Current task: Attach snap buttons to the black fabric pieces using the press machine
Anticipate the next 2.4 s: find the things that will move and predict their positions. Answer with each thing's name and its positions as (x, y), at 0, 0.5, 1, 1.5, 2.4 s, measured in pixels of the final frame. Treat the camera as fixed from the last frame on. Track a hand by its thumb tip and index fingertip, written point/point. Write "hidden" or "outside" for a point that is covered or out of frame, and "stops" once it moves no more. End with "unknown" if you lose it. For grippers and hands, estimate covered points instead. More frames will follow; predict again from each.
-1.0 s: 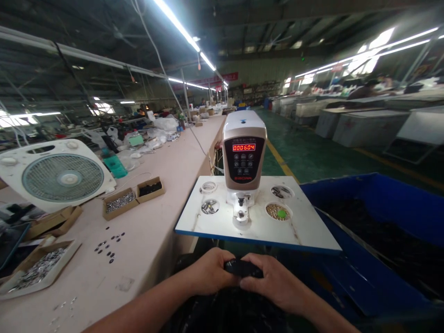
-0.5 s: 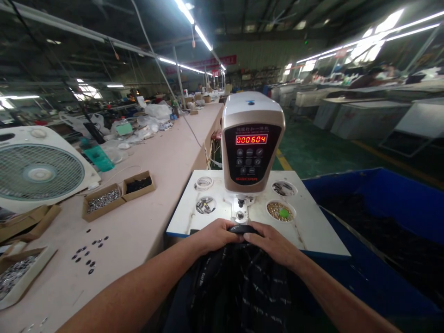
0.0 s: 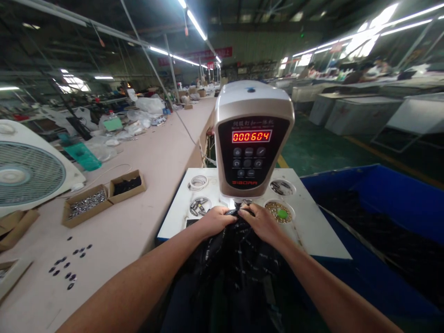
left hand: (237, 220)/(238, 222) (235, 215)/(231, 218) (236, 215)/(229, 218) (236, 214)/(231, 217) (232, 216)/(230, 211)

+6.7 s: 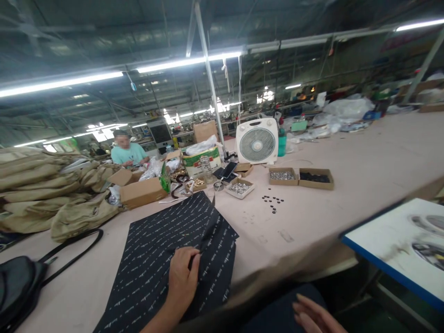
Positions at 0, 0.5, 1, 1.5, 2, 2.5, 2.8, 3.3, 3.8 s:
black printed fabric piece: (177, 264) (223, 296) (230, 317) (252, 319) (270, 280) (286, 308) (262, 312) (257, 297) (253, 285)
left hand: (197, 256)/(200, 256) (211, 260)/(203, 229) (231, 252)/(234, 250) (251, 286)/(251, 274) unknown

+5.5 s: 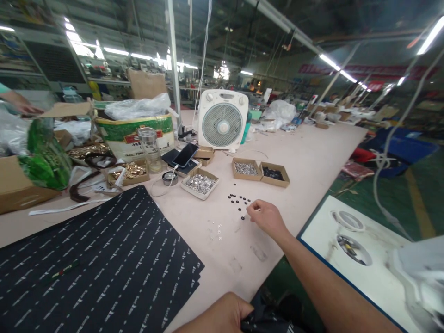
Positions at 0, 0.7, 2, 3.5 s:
black printed fabric piece: (267, 319) outside outside outside
small black washer: (248, 215) outside hidden hidden
right hand: (250, 209)/(250, 214) outside outside outside

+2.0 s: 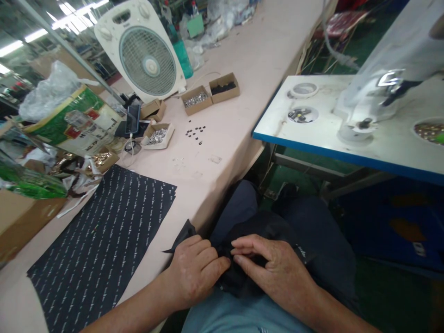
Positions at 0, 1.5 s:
left hand: (221, 265)/(227, 264) (234, 260)/(230, 254)
right hand: (239, 256)/(231, 248) (243, 252)/(231, 231)

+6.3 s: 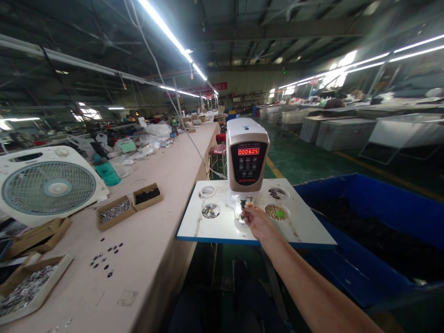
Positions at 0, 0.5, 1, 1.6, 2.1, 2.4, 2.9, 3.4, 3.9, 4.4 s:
black printed fabric piece: hidden hidden (238, 299) (246, 276) (243, 248) (245, 242) (244, 244) (246, 243) stops
right hand: (243, 208)/(248, 204) (246, 205)/(246, 204) (242, 328)/(226, 267) (249, 238)/(244, 229) (248, 213)/(245, 211) (248, 209)/(245, 208) (246, 209)/(243, 208) (245, 211)/(241, 210) stops

